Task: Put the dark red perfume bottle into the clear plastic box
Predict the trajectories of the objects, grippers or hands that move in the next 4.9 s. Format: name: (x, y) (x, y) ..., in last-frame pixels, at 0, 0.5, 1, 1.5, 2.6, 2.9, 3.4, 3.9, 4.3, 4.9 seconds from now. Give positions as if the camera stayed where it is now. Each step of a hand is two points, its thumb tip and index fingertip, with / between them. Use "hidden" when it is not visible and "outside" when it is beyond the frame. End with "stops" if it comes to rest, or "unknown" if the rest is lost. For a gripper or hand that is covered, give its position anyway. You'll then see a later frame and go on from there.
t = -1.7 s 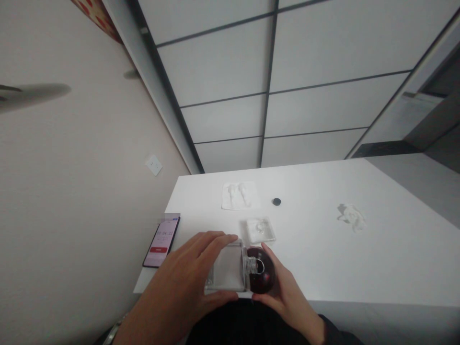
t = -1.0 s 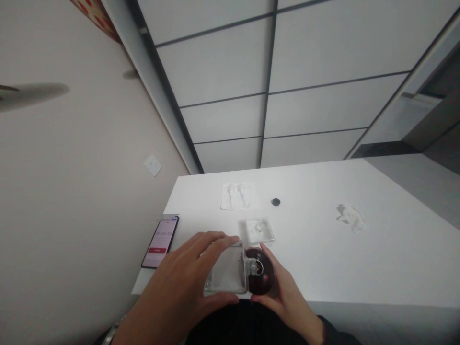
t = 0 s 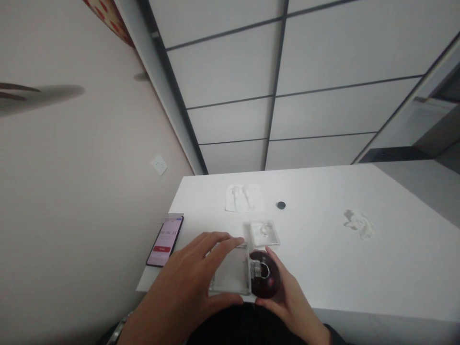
left hand: (230, 293)/(241, 244) (229, 292)/(241, 243) (227, 294)/(245, 244) (235, 288)/(248, 246) stops

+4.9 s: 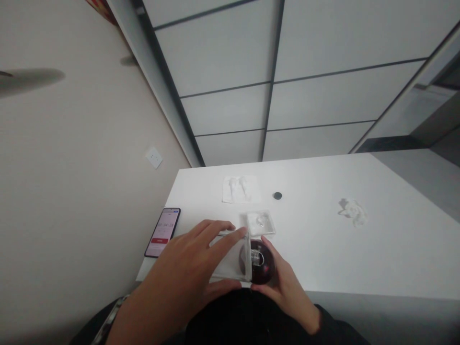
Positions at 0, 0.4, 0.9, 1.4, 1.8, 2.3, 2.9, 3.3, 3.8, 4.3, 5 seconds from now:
clear square plastic bottle: (231, 257) (232, 259) (234, 258) (236, 260) (236, 259) (237, 257) (238, 258) (238, 257) (237, 257) (241, 255) (243, 256)
left hand: (229, 280)/(244, 233) (229, 280)/(244, 234) (229, 280)/(246, 236) (232, 282)/(248, 235) (233, 284)/(249, 237) (234, 281)/(249, 237) (234, 283)/(251, 238) (231, 279)/(251, 238) (234, 282)/(252, 245) (237, 280)/(255, 248) (241, 280)/(256, 248)

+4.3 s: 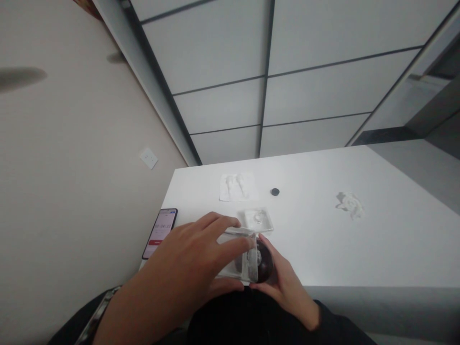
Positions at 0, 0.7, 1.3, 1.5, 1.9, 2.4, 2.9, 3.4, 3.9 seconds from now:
clear square plastic bottle: (237, 255) (240, 255) (243, 255) (243, 255) (246, 257) (250, 256) (251, 256) (253, 257) (255, 258)
left hand: (234, 280)/(252, 247) (238, 280)/(253, 247) (239, 279)/(258, 245) (235, 280)/(256, 246) (236, 280)/(257, 247) (239, 279)/(258, 249) (242, 280)/(257, 248) (245, 279)/(263, 250) (250, 281)/(263, 258)

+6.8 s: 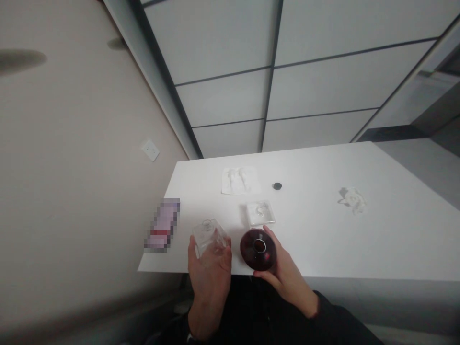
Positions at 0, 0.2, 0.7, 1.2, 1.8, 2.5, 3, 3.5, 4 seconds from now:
clear square plastic bottle: (211, 244) (211, 243) (222, 242) (226, 239) (238, 239) (244, 239) (249, 243) (253, 245) (259, 245)
left hand: (200, 234)/(212, 229) (217, 237)/(217, 229) (207, 257)/(214, 211) (224, 260)/(213, 210) (249, 267)/(222, 206) (259, 273)/(241, 202) (266, 277)/(253, 205) (272, 277)/(260, 210) (279, 279)/(269, 210)

